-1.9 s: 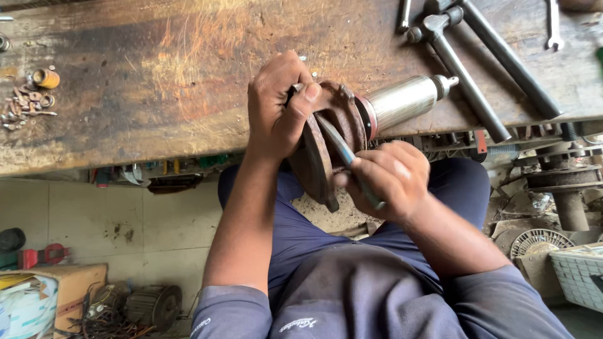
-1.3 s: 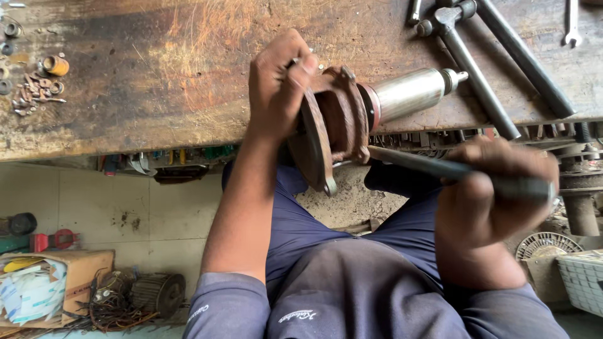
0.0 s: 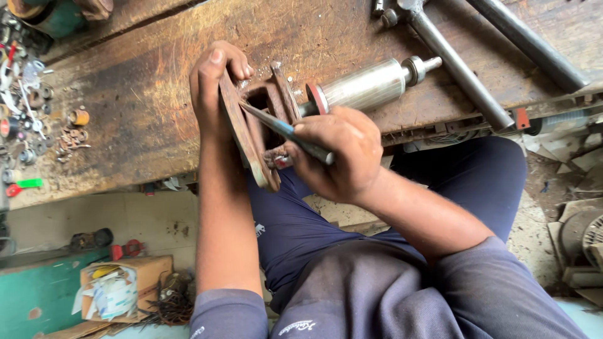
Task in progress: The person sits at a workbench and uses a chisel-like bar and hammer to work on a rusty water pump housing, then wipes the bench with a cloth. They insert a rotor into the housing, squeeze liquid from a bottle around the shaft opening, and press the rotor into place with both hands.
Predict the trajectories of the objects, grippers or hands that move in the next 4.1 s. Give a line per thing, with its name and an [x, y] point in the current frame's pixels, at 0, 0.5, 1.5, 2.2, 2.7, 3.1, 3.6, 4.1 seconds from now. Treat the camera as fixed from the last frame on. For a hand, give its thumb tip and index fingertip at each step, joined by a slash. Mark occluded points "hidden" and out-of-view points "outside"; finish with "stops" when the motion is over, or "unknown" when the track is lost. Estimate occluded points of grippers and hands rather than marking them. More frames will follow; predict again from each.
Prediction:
rusty pump housing with steel rotor: [287, 105] [294, 119] [298, 148] [293, 141] [295, 150] [296, 148] [297, 140] [273, 160]
steel chisel bar: [285, 131] [314, 163] [287, 96] [295, 81] [269, 86] [275, 81] [306, 89] [279, 133]
left hand: [216, 57]/[237, 73] [225, 72]/[215, 20] [227, 105]/[238, 53] [229, 117]/[237, 61] [231, 115]/[232, 58] stops
right hand: [300, 149]/[314, 135] [293, 158]/[304, 141] [296, 90]/[302, 83] [293, 77]/[294, 67] [264, 88]/[269, 74] [270, 78]/[273, 64] [285, 84]/[290, 72] [273, 143]/[278, 126]

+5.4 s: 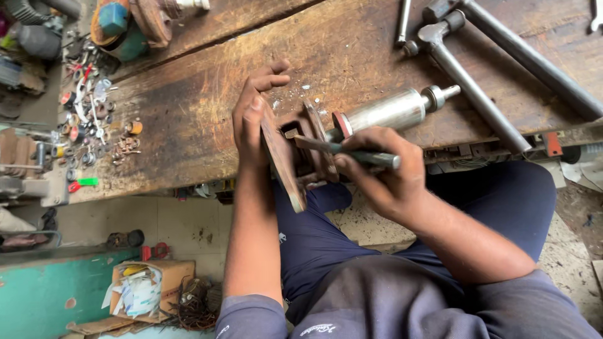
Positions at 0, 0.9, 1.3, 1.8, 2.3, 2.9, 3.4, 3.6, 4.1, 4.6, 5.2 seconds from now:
steel chisel bar: [344, 151] [317, 116] [351, 116] [334, 101] [337, 107] [327, 102] [323, 109] [324, 106] [314, 101] [324, 94] [323, 90]
left hand: [262, 103]/[286, 82] [268, 78]/[295, 69] [270, 68]/[297, 69] [273, 68]/[296, 89] [275, 77]/[291, 99] [269, 78]/[285, 101] [267, 78]/[284, 101] [270, 79]/[285, 102] [274, 75]/[290, 98] [272, 78]/[285, 102] [270, 80]/[280, 103]
right hand: [345, 161]/[354, 145] [325, 129]/[329, 117] [349, 116]/[367, 100] [337, 110]/[343, 95] [316, 101]/[319, 89] [316, 104]/[324, 92] [320, 121]/[330, 110] [316, 117]/[320, 105] [308, 107]/[310, 92] [311, 97]/[312, 87] [305, 94]/[311, 84]

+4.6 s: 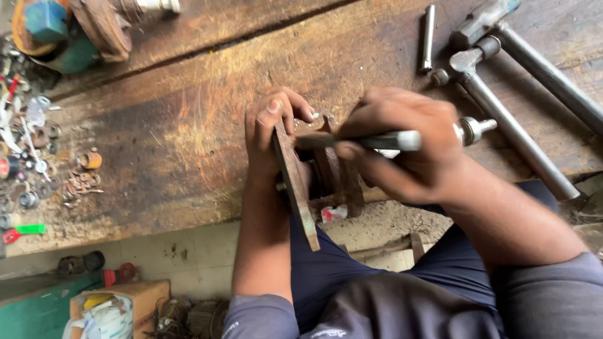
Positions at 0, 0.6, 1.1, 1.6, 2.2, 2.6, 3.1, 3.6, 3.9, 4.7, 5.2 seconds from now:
rusty pump housing with steel rotor: [332, 168] [329, 169] [322, 171] [321, 172] [332, 154] [336, 158] [334, 177] [346, 163] [322, 178] [343, 161] [338, 166]
steel chisel bar: [356, 141] [351, 134] [331, 136] [324, 127] [370, 111] [364, 164] [342, 146] [359, 134] [332, 151] [354, 149] [361, 162]
left hand: [274, 107]/[287, 130] [272, 108]/[281, 131] [269, 106]/[284, 129] [268, 101]/[281, 124] [269, 90]/[283, 116] [272, 97]/[288, 119] [277, 104]/[293, 127] [277, 107]/[291, 129] [273, 106]/[287, 130] [277, 99]/[294, 120] [269, 96]/[284, 122]
right hand: [340, 144]/[343, 134] [329, 137]/[336, 126] [323, 147]/[328, 136] [325, 142]/[322, 141] [378, 123]/[379, 105] [348, 164]/[360, 147] [321, 159]/[323, 144] [345, 124]/[356, 106] [331, 157]/[343, 144] [323, 156]/[338, 135] [379, 170]/[399, 153]

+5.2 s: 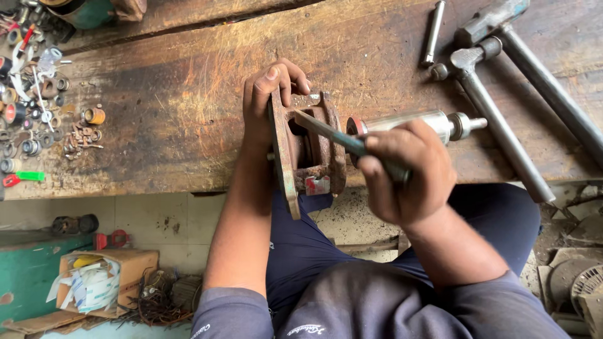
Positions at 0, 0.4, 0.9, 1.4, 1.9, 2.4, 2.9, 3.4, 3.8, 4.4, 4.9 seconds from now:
rusty pump housing with steel rotor: [332, 151] [332, 138] [338, 137] [339, 134] [341, 139] [333, 139] [338, 136] [337, 121] [331, 93] [333, 91] [356, 88]
steel chisel bar: [351, 143] [334, 162] [344, 169] [346, 153] [352, 164] [352, 122] [555, 169] hidden hidden hidden [546, 159]
left hand: [272, 73]/[285, 102] [274, 79]/[287, 104] [279, 78]/[293, 102] [283, 76]/[292, 99] [285, 77]/[297, 102] [278, 72]/[292, 98] [262, 137]/[241, 103] [309, 149]/[293, 149] [292, 46]/[284, 40] [304, 30]/[282, 40] [302, 89]/[296, 81]
right hand: [366, 153]/[387, 138] [336, 175]/[349, 160] [343, 185]/[352, 165] [351, 174]/[364, 155] [335, 173]/[350, 148] [375, 133]/[375, 120] outside/[587, 161] [395, 135]/[392, 67] [381, 135]/[393, 103] [373, 158]/[404, 104] [597, 127]/[543, 131]

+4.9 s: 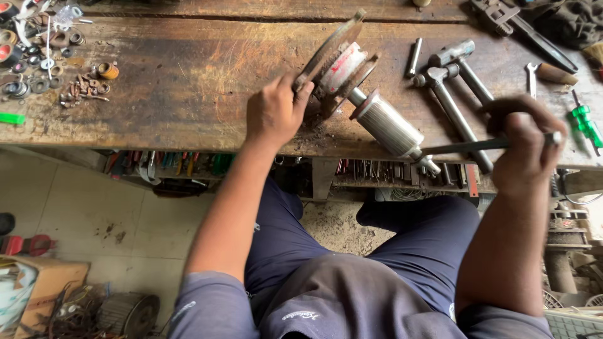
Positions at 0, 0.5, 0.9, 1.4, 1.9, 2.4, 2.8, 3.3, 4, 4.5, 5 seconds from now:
rusty pump housing with steel rotor: [352, 89] [353, 106] [358, 108] [360, 108] [362, 106] [362, 107] [358, 108] [359, 110] [350, 109] [336, 109] [324, 108]
steel chisel bar: [488, 144] [451, 142] [379, 167] [373, 163] [387, 136] [364, 162] [392, 125] [395, 99] [428, 69] [413, 146] [381, 155]
left hand: [310, 82]/[299, 82] [317, 117]/[303, 114] [315, 128]/[304, 122] [318, 126]/[307, 123] [318, 129]/[309, 122] [320, 125]/[307, 120] [317, 127]/[308, 121] [319, 127]/[308, 121] [310, 118]/[303, 108] [336, 79]/[347, 64] [312, 70]/[311, 65]
right hand: [518, 116]/[484, 128] [459, 156]/[457, 143] [361, 155]/[367, 151] [373, 139]/[379, 133] [379, 120]/[385, 117] [351, 137]/[358, 141] [373, 117]/[375, 121] [376, 84]/[383, 83] [422, 57]/[419, 61] [403, 139]/[407, 133] [371, 154]/[377, 147]

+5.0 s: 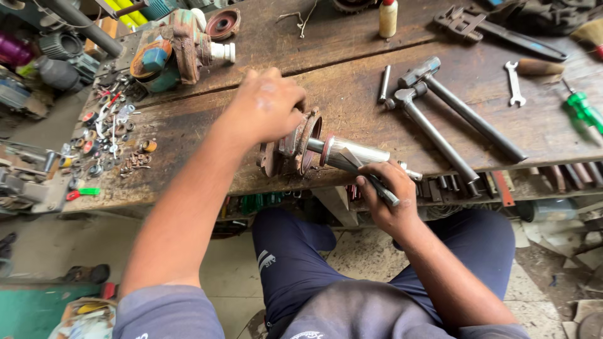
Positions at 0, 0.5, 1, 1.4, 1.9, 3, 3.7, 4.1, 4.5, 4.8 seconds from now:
rusty pump housing with steel rotor: [307, 143] [307, 140] [307, 140] [347, 144] [358, 145] [360, 141] [359, 143] [356, 140] [352, 140] [341, 145]
steel chisel bar: [369, 177] [378, 177] [402, 169] [367, 185] [363, 180] [373, 151] [357, 155] [372, 152] [365, 135] [350, 114]
left hand: [294, 113]/[295, 108] [286, 197]/[277, 177] [298, 190]/[257, 143] [312, 165]/[304, 145] [320, 164]/[311, 146] [325, 163]/[316, 144] [324, 168]/[317, 145] [323, 160]/[313, 144] [317, 163]/[310, 145] [313, 164]/[307, 145]
right hand: [360, 178]/[363, 170] [366, 182]/[371, 166] [389, 169]/[397, 155] [353, 180]/[357, 162] [354, 167]/[351, 154] [370, 143]/[368, 135] [351, 144]/[350, 136] [356, 136]/[349, 130] [350, 120]/[346, 118] [353, 124]/[354, 114]

